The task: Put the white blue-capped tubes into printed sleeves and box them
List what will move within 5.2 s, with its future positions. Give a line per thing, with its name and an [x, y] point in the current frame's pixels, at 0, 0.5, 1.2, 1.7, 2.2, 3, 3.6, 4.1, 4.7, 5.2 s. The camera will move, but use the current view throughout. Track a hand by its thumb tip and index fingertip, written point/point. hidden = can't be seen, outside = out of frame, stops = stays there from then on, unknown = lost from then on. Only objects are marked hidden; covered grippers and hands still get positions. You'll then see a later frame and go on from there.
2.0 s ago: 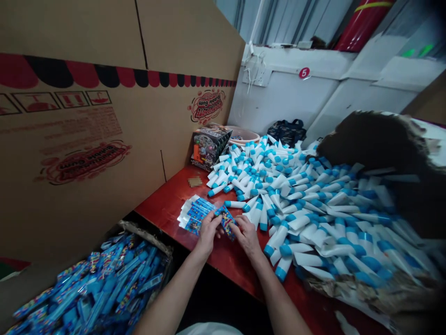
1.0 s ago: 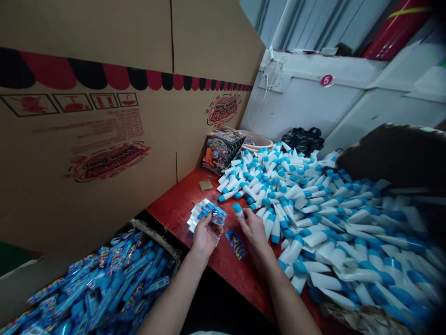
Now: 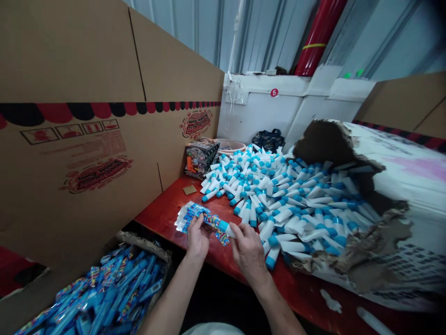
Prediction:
printed blue sleeve: [211, 221] [213, 221] [212, 224] [212, 223] [214, 223] [212, 220] [218, 236] [194, 246] hidden hidden
white tube with blue cap: [229, 230] [231, 231] [233, 232] [230, 233] [229, 235] [224, 233] [220, 238] [192, 242] hidden hidden
left hand: [205, 213]/[204, 214] [207, 214]/[206, 215] [205, 217]/[205, 218] [208, 219]/[208, 220] [206, 217]/[213, 218] [214, 221]/[224, 222] [211, 222]/[214, 223] [195, 241]/[192, 233] [199, 255]/[198, 246] [226, 239]/[225, 237]
right hand: [234, 236]/[230, 223] [236, 238]/[232, 224] [234, 238]/[232, 226] [234, 242]/[230, 228] [232, 241]/[229, 227] [231, 238]/[229, 243] [224, 248]/[227, 255] [210, 252]/[212, 260] [227, 240]/[224, 245] [229, 246]/[229, 252]

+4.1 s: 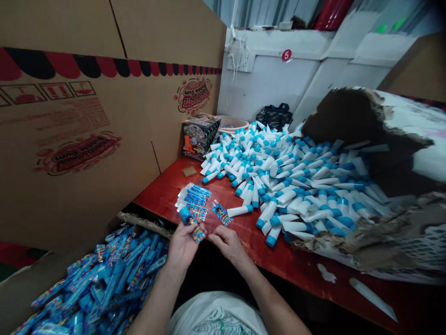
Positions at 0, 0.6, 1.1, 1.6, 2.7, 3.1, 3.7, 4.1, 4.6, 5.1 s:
printed blue sleeve: [221, 213] [220, 217] [241, 227] [215, 212] [225, 215] [225, 214] [215, 214] [215, 205] [215, 205] hidden
printed blue sleeve: hidden hidden hidden hidden hidden hidden hidden hidden [205, 200] [230, 221]
white tube with blue cap: [240, 210] [240, 210] [240, 210] [238, 211] [243, 219] [240, 222] [244, 219] [240, 218] [237, 217] [242, 216]
left hand: [196, 223]/[193, 216] [200, 236]/[199, 227] [228, 221]/[227, 218] [211, 208]/[211, 212] [215, 208]/[214, 209] [212, 208]/[222, 207] [215, 210]/[217, 212] [202, 198]/[198, 196] [211, 199]/[210, 200] [227, 215]/[227, 214]
right hand: [212, 233]/[214, 240] [228, 221]/[226, 225] [231, 227]/[230, 232] [238, 214]/[233, 211] [243, 223]/[244, 215] [241, 226]/[241, 218] [247, 225]/[246, 219] [244, 221]/[242, 218] [243, 218]/[243, 211] [233, 215]/[230, 221]

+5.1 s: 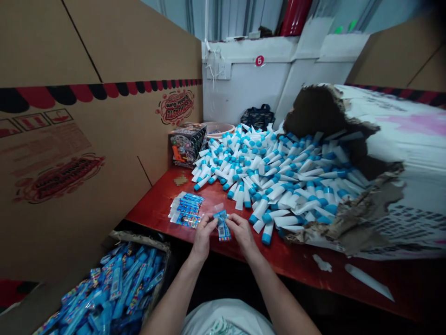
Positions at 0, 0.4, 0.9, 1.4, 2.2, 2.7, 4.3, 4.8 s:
printed blue sleeve: [222, 224] [217, 225] [201, 219] [201, 217] [202, 215] [207, 208] [213, 225] [195, 231]
white tube with blue cap: [233, 218] [229, 217] [230, 217] [219, 225] [221, 225] [218, 220] [213, 226] [194, 232]
left hand: [218, 219]/[219, 218] [213, 217]/[212, 216] [199, 213]/[201, 217] [196, 211]/[195, 214] [206, 214]/[209, 213] [214, 215]/[226, 215] [205, 219]/[208, 212] [110, 253]/[124, 222]
right hand: [224, 218]/[222, 224] [233, 216]/[230, 223] [230, 223]/[228, 215] [226, 231]/[223, 218] [227, 231]/[225, 218] [223, 229]/[219, 221] [219, 238]/[218, 235] unknown

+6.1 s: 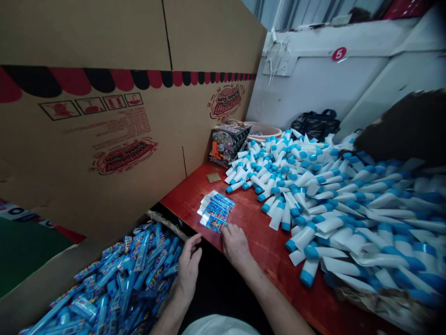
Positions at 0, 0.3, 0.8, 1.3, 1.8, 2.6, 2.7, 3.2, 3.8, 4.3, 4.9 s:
printed blue sleeve: hidden hidden hidden hidden [230, 223] [254, 230] [254, 229] [254, 226] [240, 223] [241, 227] [242, 229]
white tube with blue cap: [286, 219] [286, 219] [286, 219] [286, 219] [286, 219] [286, 219] [286, 219] [286, 219] [276, 216] [278, 229] [267, 240]
left hand: [199, 247]/[199, 237] [207, 250]/[208, 241] [213, 260]/[215, 249] [216, 263]/[218, 252] [228, 242]/[225, 234] [252, 229]/[251, 225] [252, 228]/[253, 228] [254, 218]/[251, 223] [239, 218]/[241, 221] [237, 223]/[243, 227] [242, 225]/[247, 223]
right hand: [222, 234]/[221, 232] [225, 230]/[224, 230] [226, 230]/[226, 224] [225, 231]/[228, 225] [240, 229]/[239, 232] [267, 232]/[259, 229] [263, 233]/[259, 235] [267, 222]/[265, 228] [278, 219]/[276, 215] [283, 227]/[286, 221] [274, 243]/[276, 235]

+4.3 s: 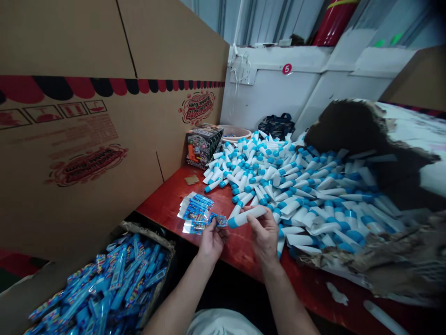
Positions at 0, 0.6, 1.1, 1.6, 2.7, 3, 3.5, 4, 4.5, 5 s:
printed blue sleeve: [219, 221] [219, 223] [213, 218] [222, 218] [127, 252] hidden hidden hidden hidden hidden
printed blue sleeve: hidden hidden hidden hidden [197, 229] [200, 225] [216, 221] [223, 241] [219, 237] [204, 227]
white tube with blue cap: [247, 217] [239, 228] [229, 233] [229, 227] [127, 252] hidden hidden hidden hidden hidden
left hand: [215, 218]/[220, 221] [218, 219]/[222, 216] [211, 216]/[220, 216] [229, 223]/[230, 220] [140, 255]/[131, 249] [152, 258]/[146, 249] [216, 226]/[216, 224] [227, 241]/[229, 244] [218, 229]/[219, 236] [200, 220]/[202, 222]
right hand: [250, 213]/[253, 208] [244, 229]/[246, 222] [234, 241]/[233, 243] [230, 231]/[227, 234] [207, 229]/[208, 224] [209, 224]/[209, 225] [226, 225]/[223, 229] [230, 245]/[232, 246] [225, 233]/[228, 244] [233, 220]/[230, 213]

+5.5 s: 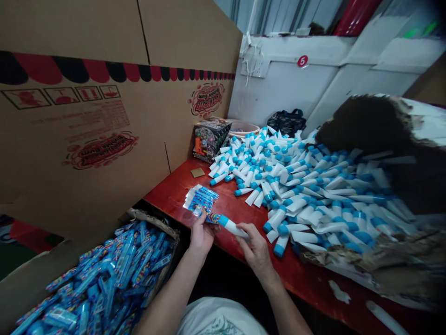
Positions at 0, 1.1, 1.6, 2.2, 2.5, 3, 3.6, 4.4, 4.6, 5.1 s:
printed blue sleeve: [211, 218] [235, 220] [242, 221] [239, 228] [227, 232] hidden hidden hidden hidden hidden
printed blue sleeve: hidden hidden hidden hidden hidden [202, 208] [202, 209] [233, 209] [220, 202] [206, 205]
white tube with blue cap: [233, 228] [251, 239] [246, 229] [241, 232] [226, 228] hidden hidden hidden hidden hidden
white tube with blue cap: [243, 192] [243, 192] [243, 192] [243, 192] [243, 192] [243, 192] [243, 192] [243, 192] [242, 191] [233, 204]
left hand: [207, 210]/[210, 213] [241, 225]/[247, 228] [248, 227]/[252, 227] [238, 224]/[241, 221] [229, 227]/[229, 224] [149, 236]/[135, 230] [198, 217]/[200, 217] [229, 199]/[227, 199] [221, 195]/[221, 204] [204, 195]/[207, 202]
right hand: [240, 236]/[235, 228] [250, 244]/[254, 237] [247, 244]/[245, 246] [244, 250]/[240, 248] [231, 244]/[230, 253] [209, 211]/[207, 209] [215, 216]/[210, 215] [239, 202]/[239, 212] [244, 193]/[240, 190] [231, 204]/[230, 201]

